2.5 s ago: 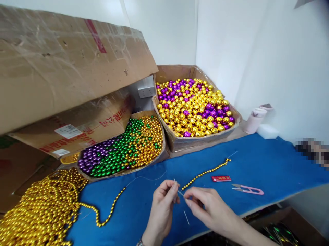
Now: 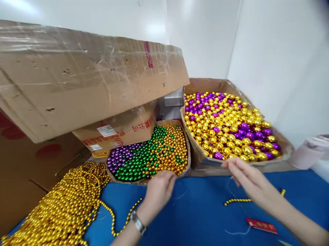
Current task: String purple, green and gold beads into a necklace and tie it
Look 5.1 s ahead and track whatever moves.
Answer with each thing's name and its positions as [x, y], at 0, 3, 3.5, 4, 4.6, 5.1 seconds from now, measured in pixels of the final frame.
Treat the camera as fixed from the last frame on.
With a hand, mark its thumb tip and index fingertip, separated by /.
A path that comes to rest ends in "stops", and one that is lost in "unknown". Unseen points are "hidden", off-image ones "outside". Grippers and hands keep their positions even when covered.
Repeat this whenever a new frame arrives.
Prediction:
long beading needle: hidden [213, 164] [211, 162] [209, 161] [195, 170] [188, 175]
small green bead: hidden [222, 176] [220, 174] [218, 172] [205, 178] [200, 183]
large purple bead: [218, 156] [199, 148] [215, 154] stops
left hand: [174, 178]/[176, 179] [200, 140]/[203, 138] [216, 129]/[217, 124] [206, 139]/[206, 135] [172, 154]/[175, 151] [168, 157]/[173, 155]
right hand: [228, 165]/[223, 167] [227, 184]/[222, 179] unknown

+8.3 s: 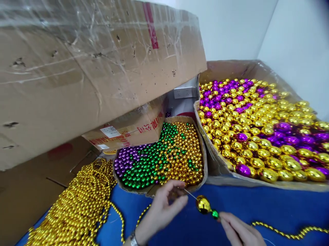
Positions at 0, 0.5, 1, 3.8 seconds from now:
large purple bead: [243, 171] [243, 171] [243, 171] [206, 171]
small purple bead: hidden hidden [173, 177] [223, 191]
left hand: [184, 197]/[184, 187] [156, 179]/[157, 183] [171, 175]/[173, 172] [207, 172]/[207, 166]

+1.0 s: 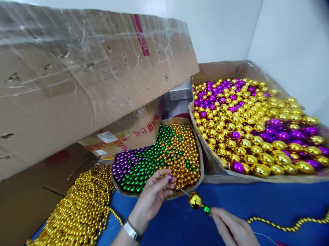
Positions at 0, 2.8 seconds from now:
large purple bead: [237, 167] [202, 171]
small purple bead: [170, 178] [219, 189]
left hand: [168, 177]/[171, 173] [202, 171]/[202, 166]

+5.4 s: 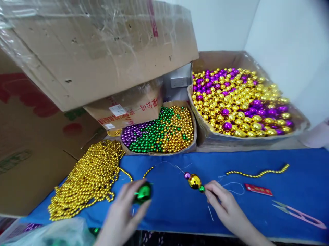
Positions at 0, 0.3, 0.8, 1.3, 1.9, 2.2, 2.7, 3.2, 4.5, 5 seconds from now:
long beading needle: [183, 172] [188, 171] [191, 171] [194, 172] [200, 176] [192, 184] [190, 187] [193, 182] [199, 191] [186, 179]
small green bead: [202, 189] [208, 187] hidden hidden [224, 177] stops
large gold bead: [194, 182] [200, 179] [205, 178] [210, 178] [217, 178] stops
small purple bead: [187, 176] [193, 173] [191, 171] [206, 179] [213, 184] stops
large green bead: [143, 193] [180, 182] [189, 178] [189, 178] [186, 179] [176, 170] [172, 172] [172, 176] [184, 182] [197, 181]
left hand: [157, 199]/[159, 180] [184, 189]/[184, 171] [189, 169]/[190, 173] [182, 163]/[183, 167] [190, 181]/[188, 172] [171, 169]/[174, 163] [165, 172]/[168, 166] [165, 173]/[170, 168] [188, 193]/[183, 172] [170, 147]/[171, 145]
right hand: [208, 192]/[205, 198] [214, 188]/[210, 193] [199, 180]/[195, 168] [210, 179]/[204, 171] [216, 185]/[210, 183] [215, 194]/[206, 190] [214, 201]/[204, 197] [218, 194]/[209, 190] [211, 195]/[204, 197] [211, 192]/[204, 189]

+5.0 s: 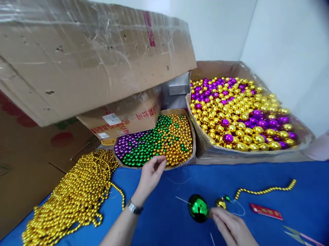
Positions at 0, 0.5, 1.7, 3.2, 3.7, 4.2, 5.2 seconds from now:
long beading needle: [186, 201] hidden [206, 206] hidden [237, 170] [216, 172] [211, 189]
large purple bead: [228, 139] [228, 139] [228, 139] [227, 136] [214, 146] [194, 163] [195, 178]
large green bead: [198, 208] hidden [196, 199] [228, 186] stops
small gold bead: hidden hidden [188, 191] [228, 205] stops
left hand: [167, 163]/[168, 160] [182, 156]/[182, 155] [187, 188]/[187, 189] [238, 138]/[240, 133] [222, 140]/[220, 136] [197, 160]/[198, 153] [203, 180]/[199, 170]

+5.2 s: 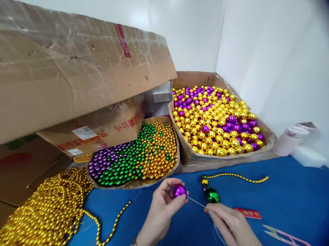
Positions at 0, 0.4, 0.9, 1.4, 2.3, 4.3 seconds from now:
long beading needle: [196, 202] [195, 206] [189, 195] [192, 189] [188, 189] hidden
large purple bead: [179, 192] [178, 195] [199, 203] [202, 199] [198, 198] hidden
left hand: [185, 196]/[181, 184] [182, 196]/[179, 186] [176, 181]/[176, 172] [173, 157]/[171, 153] [173, 178]/[176, 174] [199, 148]/[200, 144]

